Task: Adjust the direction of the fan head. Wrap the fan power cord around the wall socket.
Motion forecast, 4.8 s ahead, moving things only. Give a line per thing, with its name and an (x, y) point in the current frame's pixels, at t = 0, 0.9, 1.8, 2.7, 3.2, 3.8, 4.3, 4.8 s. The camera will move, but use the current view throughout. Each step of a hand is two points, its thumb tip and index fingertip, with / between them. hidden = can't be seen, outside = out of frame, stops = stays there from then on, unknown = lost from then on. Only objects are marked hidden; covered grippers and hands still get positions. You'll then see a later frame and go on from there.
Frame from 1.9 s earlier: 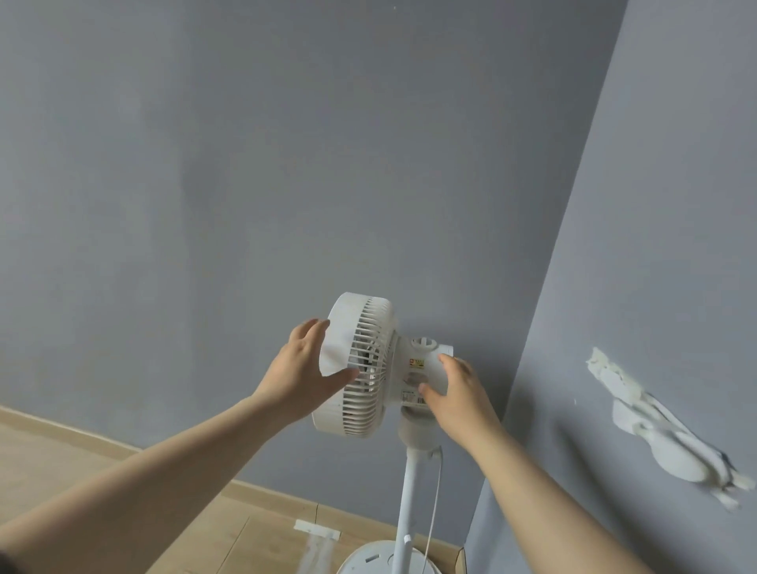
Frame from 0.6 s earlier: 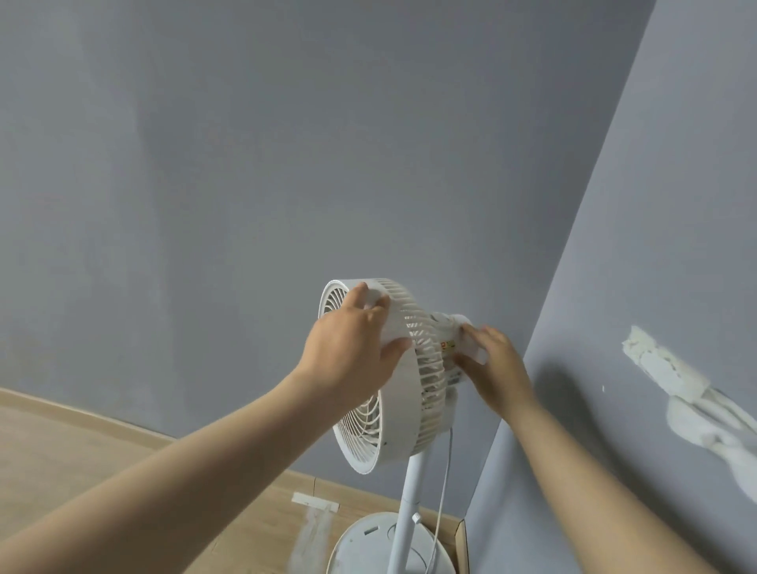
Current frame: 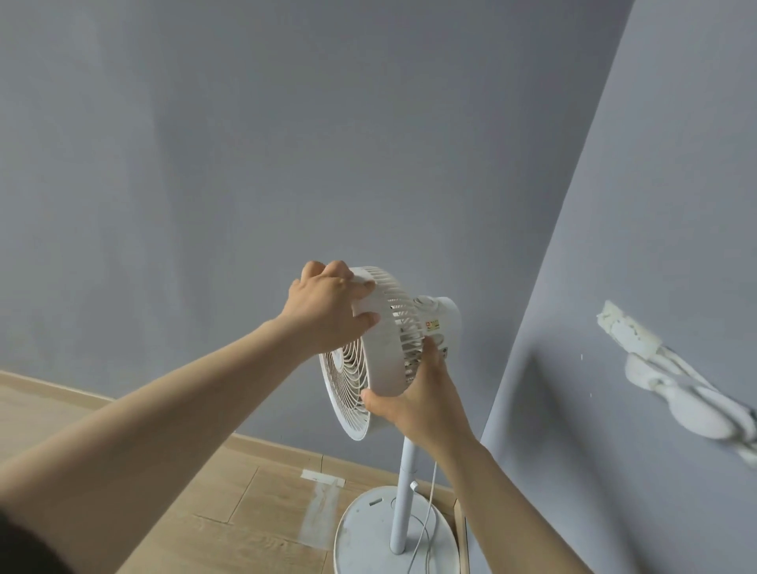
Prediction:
white pedestal fan head: (381, 352) (388, 372) (381, 366) stops
white fan power cord: (429, 509) (429, 509) (429, 509) outside outside outside outside outside
left hand: (377, 312)/(376, 281) (413, 344)/(387, 295) (388, 556)/(385, 539) (395, 551)/(397, 543) outside outside (444, 542)/(450, 551) (546, 470)/(550, 441)
right hand: (360, 395)/(407, 339) (411, 428)/(440, 376) (457, 542)/(448, 528) (452, 522)/(445, 528) (466, 498)/(457, 497) (475, 517)/(461, 513) (538, 534)/(519, 524) (659, 510)/(630, 526)

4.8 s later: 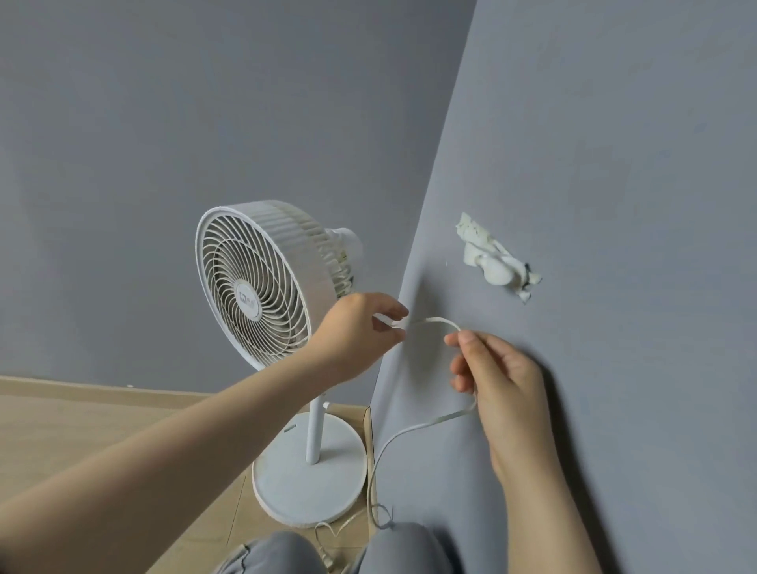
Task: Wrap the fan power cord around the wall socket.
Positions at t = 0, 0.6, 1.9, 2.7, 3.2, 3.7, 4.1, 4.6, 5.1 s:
white fan power cord: (420, 426) (427, 378) (431, 334) (433, 349) (443, 346) (436, 349) (438, 360) (442, 326) (420, 303)
left hand: (403, 331)/(407, 312) (425, 282)/(425, 282) (461, 244)/(459, 248) (465, 265)/(464, 267) (479, 258)/(486, 250) (477, 255)/(491, 245) (455, 259)/(461, 247) (411, 339)/(419, 328) (404, 335)/(415, 336)
right hand: (466, 333)/(445, 344) (474, 295)/(460, 319) (507, 236)/(483, 244) (521, 273)/(496, 284) (522, 287)/(500, 286) (496, 311)/(484, 306) (487, 319)/(476, 313) (469, 313)/(445, 314) (441, 287)/(439, 321)

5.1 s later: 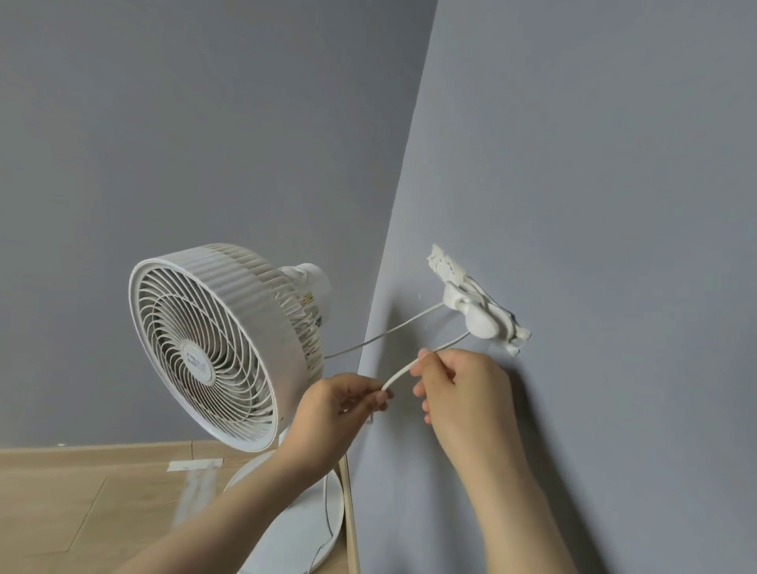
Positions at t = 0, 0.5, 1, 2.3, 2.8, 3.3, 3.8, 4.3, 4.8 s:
white fan power cord: (400, 374) (386, 355) (377, 331) (408, 321) (414, 307) (430, 328) (443, 353) (454, 355) (450, 363)
left hand: (380, 392)/(393, 394) (369, 364)/(369, 378) (356, 368)/(371, 370) (371, 361)/(385, 362) (375, 355)/(396, 347) (386, 359)/(407, 354) (391, 378)/(409, 381) (398, 389)/(417, 385) (392, 397)/(410, 393)
right hand: (420, 346)/(419, 381) (426, 348)/(399, 341) (417, 314)/(407, 321) (449, 257)/(449, 255) (490, 260)/(485, 262) (504, 332)/(500, 337) (499, 371)/(493, 324) (491, 373)/(499, 314) (485, 378)/(493, 323)

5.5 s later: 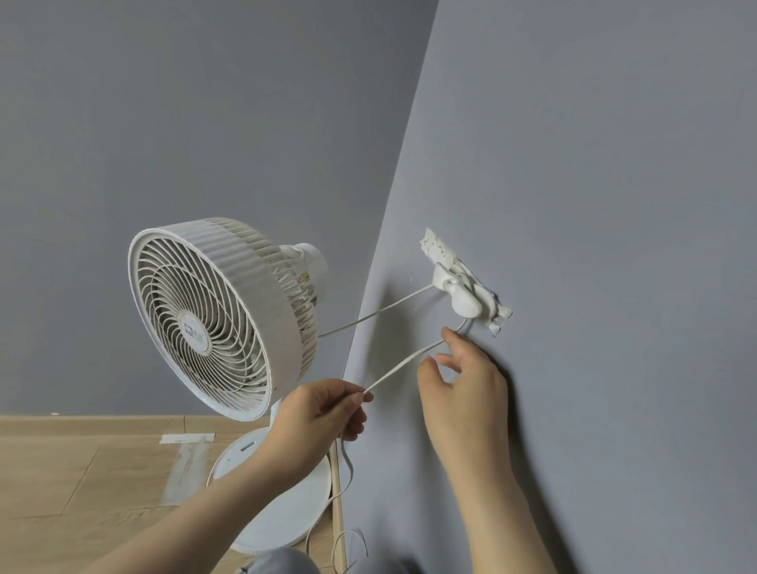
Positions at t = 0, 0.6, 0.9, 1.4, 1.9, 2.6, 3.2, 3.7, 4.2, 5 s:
white fan power cord: (409, 359) (385, 377) (372, 382) (353, 355) (363, 321) (391, 298) (399, 284) (420, 323) (424, 374) (390, 371)
left hand: (353, 396)/(368, 401) (345, 418)/(356, 419) (341, 414)/(344, 414) (334, 397)/(340, 403) (341, 371)/(343, 381) (363, 341)/(375, 345) (367, 338)/(380, 347) (380, 358)/(391, 370) (383, 397)/(391, 400) (348, 428)/(361, 437)
right hand: (432, 351)/(443, 316) (421, 347)/(414, 322) (398, 370)/(372, 348) (371, 341)/(368, 334) (391, 303)/(395, 303) (437, 241)/(426, 245) (474, 238)/(460, 248) (492, 322)/(472, 321) (453, 387)/(453, 349) (410, 347)/(421, 317)

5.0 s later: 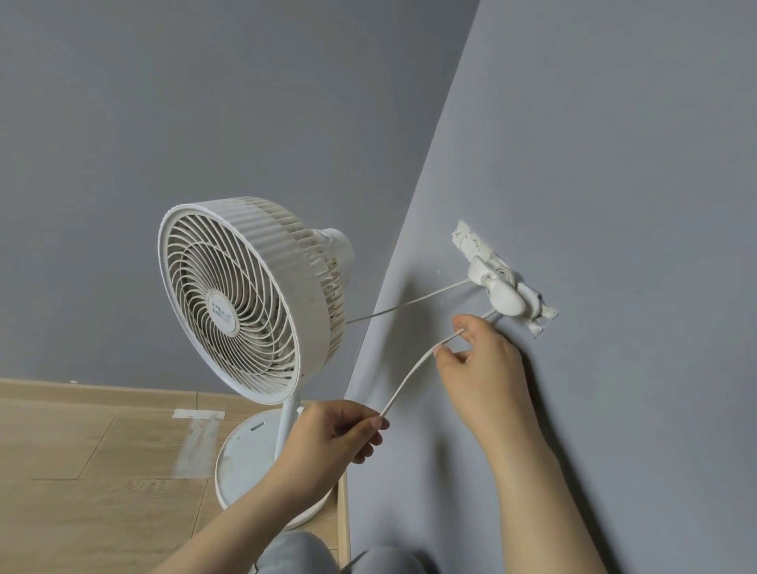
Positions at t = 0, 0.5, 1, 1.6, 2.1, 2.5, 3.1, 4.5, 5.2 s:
white fan power cord: (418, 365) (382, 386) (373, 380) (374, 330) (393, 308) (411, 295) (416, 282) (412, 374) (404, 380)
left hand: (372, 419)/(386, 429) (353, 412)/(361, 415) (350, 405)/(355, 408) (337, 399)/(347, 401) (345, 394)/(356, 397) (362, 380)/(376, 378) (366, 382)/(384, 385) (346, 404)/(361, 407) (357, 430)/(364, 431)
right hand: (441, 341)/(452, 312) (413, 364)/(401, 345) (407, 362)/(395, 352) (413, 296)/(406, 300) (449, 245)/(444, 253) (488, 218)/(480, 242) (545, 237)/(524, 248) (472, 386)/(467, 381) (434, 364)/(424, 345)

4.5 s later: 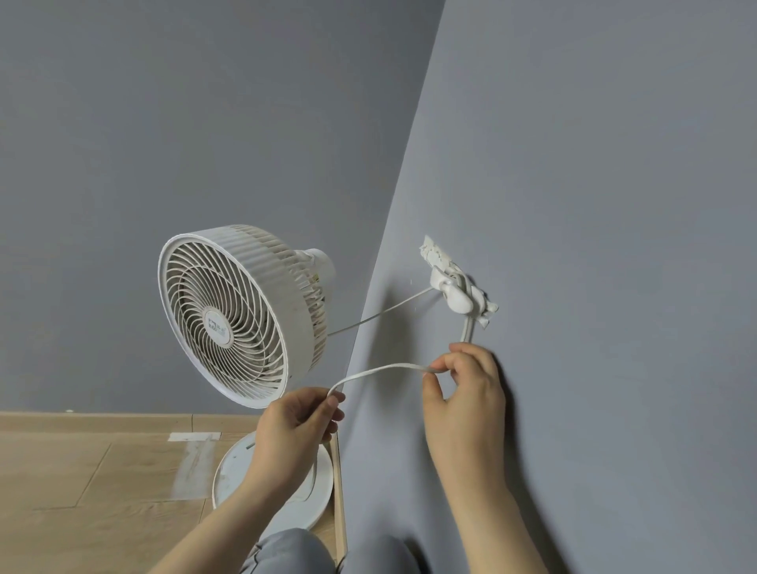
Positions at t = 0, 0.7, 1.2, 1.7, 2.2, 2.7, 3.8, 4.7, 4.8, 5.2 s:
white fan power cord: (384, 367) (380, 375) (349, 364) (341, 350) (355, 315) (372, 300) (396, 316) (397, 376) (393, 373) (379, 362)
left hand: (330, 398)/(343, 399) (341, 421)/(347, 421) (306, 399)/(308, 405) (313, 403)/(321, 401) (331, 395)/(333, 404) (335, 383)/(342, 387) (347, 372)/(351, 383) (338, 404)/(361, 405) (338, 407)/(358, 408) (335, 414)/(345, 419)
right hand: (434, 373)/(430, 369) (406, 360)/(396, 343) (380, 340)/(361, 325) (367, 331)/(364, 330) (405, 270)/(408, 273) (433, 234)/(429, 235) (465, 288)/(464, 288) (439, 369)/(441, 351) (434, 367)/(434, 348) (404, 352)/(408, 330)

